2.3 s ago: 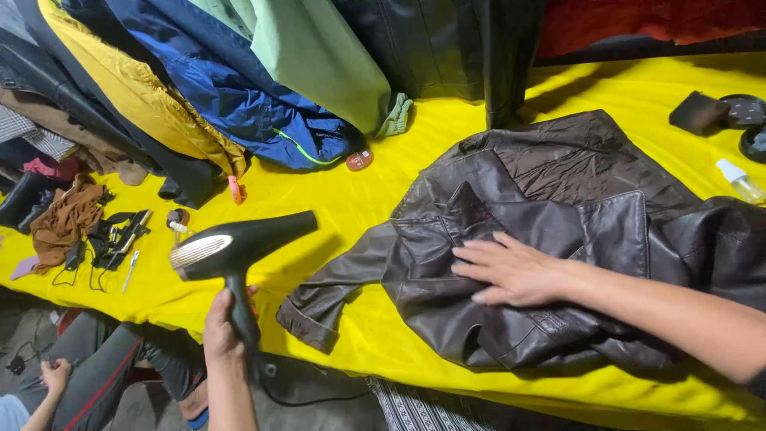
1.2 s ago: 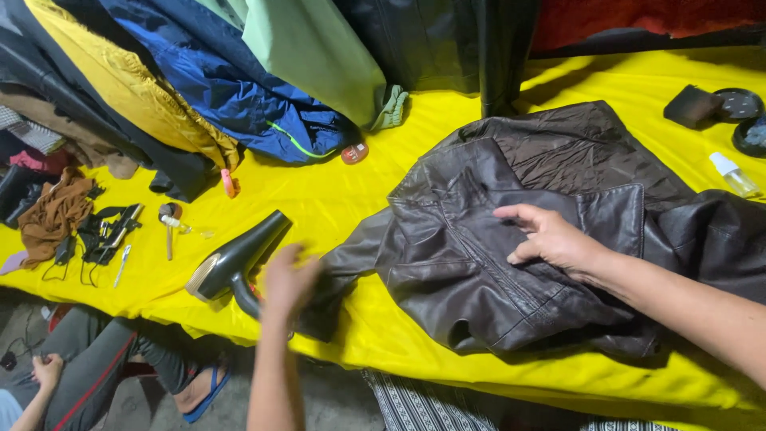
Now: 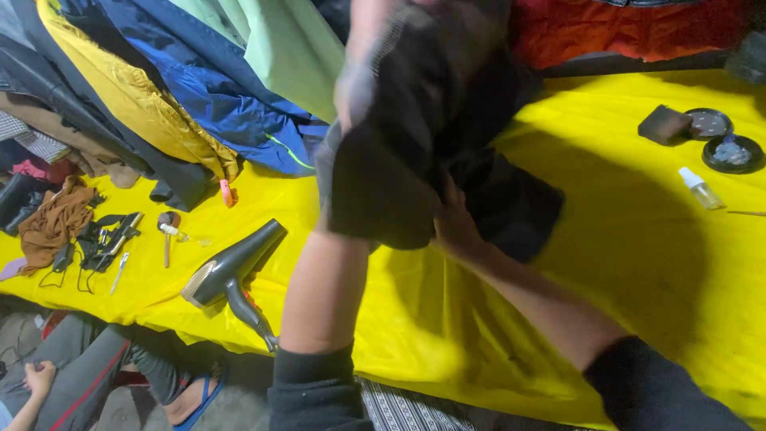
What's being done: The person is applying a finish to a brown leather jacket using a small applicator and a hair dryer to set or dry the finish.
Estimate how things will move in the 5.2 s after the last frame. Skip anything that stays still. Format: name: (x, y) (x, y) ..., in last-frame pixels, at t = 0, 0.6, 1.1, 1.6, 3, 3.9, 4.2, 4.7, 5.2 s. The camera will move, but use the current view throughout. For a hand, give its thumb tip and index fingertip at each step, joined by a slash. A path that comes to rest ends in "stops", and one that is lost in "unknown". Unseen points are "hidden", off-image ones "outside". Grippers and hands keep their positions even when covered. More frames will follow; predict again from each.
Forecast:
brown leather jacket: (431, 132) (465, 236) (455, 231) (442, 186) (451, 218) (444, 211) (445, 215) (447, 209) (448, 218)
left hand: (444, 193)/(448, 126) (414, 256)/(409, 243) (379, 186)/(369, 185) (302, 152)/(297, 161) (489, 272)/(494, 245) (447, 241)/(428, 200) (443, 226)/(431, 199) (438, 213)/(433, 196) (438, 243)/(431, 204)
right hand: (424, 235)/(423, 181) (630, 196)/(597, 202) (480, 165)/(484, 154) (563, 115)/(605, 96) (496, 208)/(488, 187) (484, 328)/(436, 307) (466, 329)/(431, 326) (428, 332)/(417, 320) (491, 394)/(456, 368)

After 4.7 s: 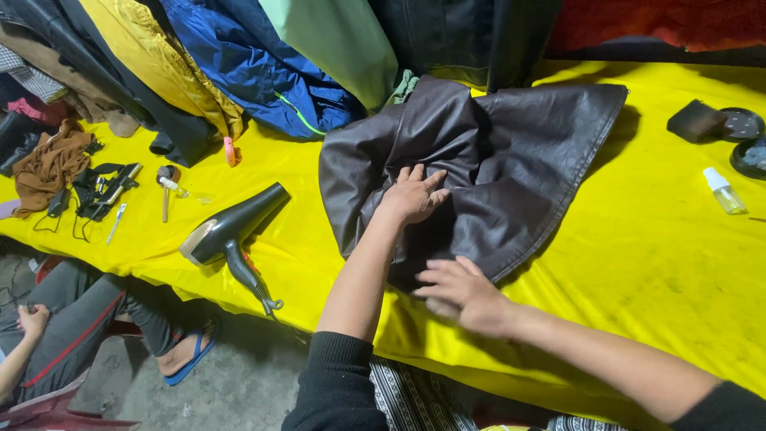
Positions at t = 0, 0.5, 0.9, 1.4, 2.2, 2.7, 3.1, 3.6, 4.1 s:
brown leather jacket: (461, 186) (463, 194) (460, 193) (457, 202) (453, 200) (453, 205) (451, 195) (442, 194) (445, 199)
small blue applicator cloth: (756, 157) (756, 157) (756, 157) (756, 157) (759, 153) (726, 125) (428, 273) (402, 281) (391, 275)
left hand: (448, 190)/(444, 173) (446, 220)/(443, 180) (444, 230)/(440, 198) (443, 231)/(450, 208) (434, 319)/(426, 296) (432, 307)/(415, 294) (428, 313)/(420, 304) (420, 309)/(414, 302) (420, 310)/(416, 303)
right hand: (428, 308)/(418, 295) (486, 373)/(452, 345) (478, 224)/(480, 182) (462, 347)/(437, 316) (765, 153)/outside (707, 127)/(711, 118) (442, 274)/(428, 264) (415, 280)/(405, 274) (411, 277)/(399, 268)

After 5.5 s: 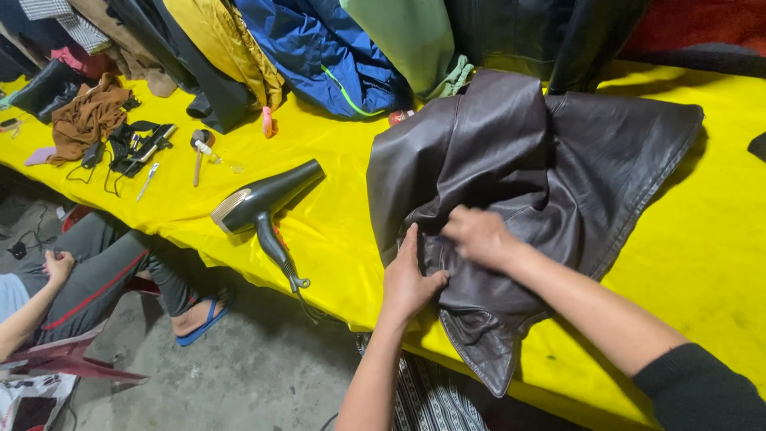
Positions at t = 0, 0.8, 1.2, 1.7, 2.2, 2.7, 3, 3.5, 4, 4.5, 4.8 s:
small blue applicator cloth: hidden (427, 303) (479, 296) (494, 324) (515, 302) (537, 261) (494, 273) (473, 254) (495, 231) (507, 205) (452, 257)
left hand: (444, 273)/(413, 226) (434, 273)/(437, 255) (465, 286)/(441, 259) (461, 288)/(450, 258) (496, 319)/(453, 264) (495, 321)/(449, 261) (495, 320)/(447, 262) stops
right hand: (463, 240)/(454, 232) (442, 309)/(433, 300) (490, 305)/(479, 296) (508, 329)/(499, 321) (526, 305)/(524, 301) (539, 269)/(538, 258) (502, 275)/(500, 266) (483, 258)/(481, 251) (502, 239)/(498, 232) (509, 221)/(513, 217) (470, 259)/(466, 250)

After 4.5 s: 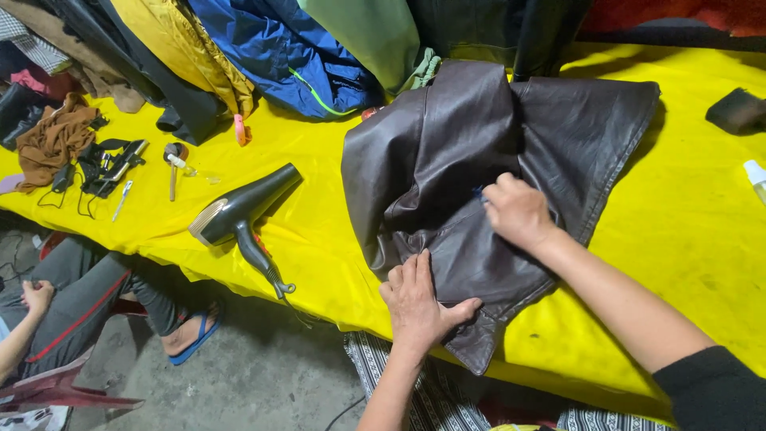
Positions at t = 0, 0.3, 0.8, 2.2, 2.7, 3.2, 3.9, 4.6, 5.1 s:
small blue applicator cloth: (481, 194) (432, 250) (500, 230) (481, 199) (522, 221) (514, 228) (482, 304) (539, 243) (509, 238)
left hand: (479, 304)/(423, 255) (477, 303)/(422, 255) (476, 303)/(424, 255) (475, 308)/(422, 252) (451, 283)/(424, 251) (466, 310)/(426, 257) (465, 308)/(426, 255) (475, 313)/(425, 254) (473, 315)/(422, 253)
right hand: (484, 209)/(488, 205) (450, 251)/(445, 242) (503, 240)/(498, 231) (479, 212)/(479, 204) (521, 225)/(524, 214) (509, 233)/(510, 219) (490, 304)/(484, 295) (534, 258)/(535, 248) (503, 244)/(504, 235)

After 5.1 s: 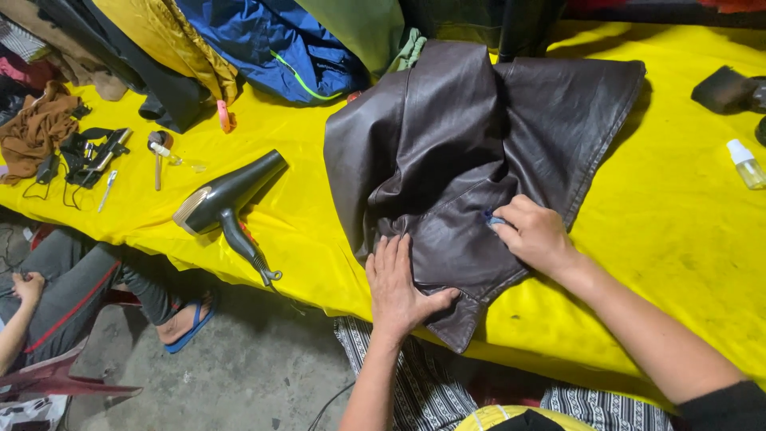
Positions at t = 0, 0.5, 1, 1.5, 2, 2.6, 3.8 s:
small blue applicator cloth: (494, 220) (515, 187) outside outside hidden hidden hidden
small clear spray bottle with white cap: (746, 164) (746, 164) (746, 164) (754, 157) (551, 196) (461, 225) (468, 212)
right hand: (488, 227)/(489, 217) (516, 194)/(517, 184) outside (726, 163)/(756, 150) (541, 214)/(531, 173) (456, 230)/(437, 215) (461, 211)/(447, 192)

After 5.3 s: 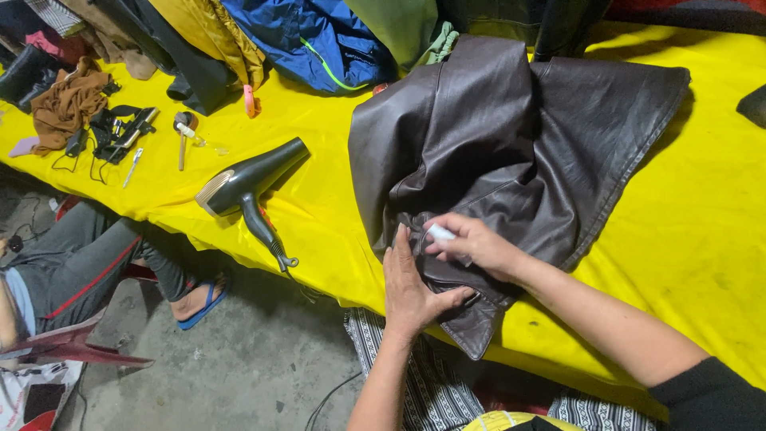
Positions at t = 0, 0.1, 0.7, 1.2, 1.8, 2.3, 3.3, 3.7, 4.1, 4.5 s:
small clear spray bottle with white cap: (446, 239) (456, 224) (437, 263) (458, 194) (498, 261) (535, 242) (594, 221) (580, 209) (531, 205) (524, 183)
left hand: (470, 297)/(397, 225) (468, 295)/(395, 226) (463, 295)/(390, 228) (467, 294)/(390, 227) (470, 295)/(444, 254) (468, 296)/(435, 244) (513, 219)/(525, 186) (504, 242)/(502, 181) (503, 246)/(502, 179) (502, 245)/(497, 176)
right hand: (440, 237)/(428, 216) (444, 232)/(434, 211) (435, 266)/(411, 252) (446, 202)/(442, 187) (493, 265)/(473, 245) (530, 251)/(519, 225) (591, 209)/(579, 191) (567, 212)/(566, 188) (520, 209)/(508, 186) (513, 175)/(505, 162)

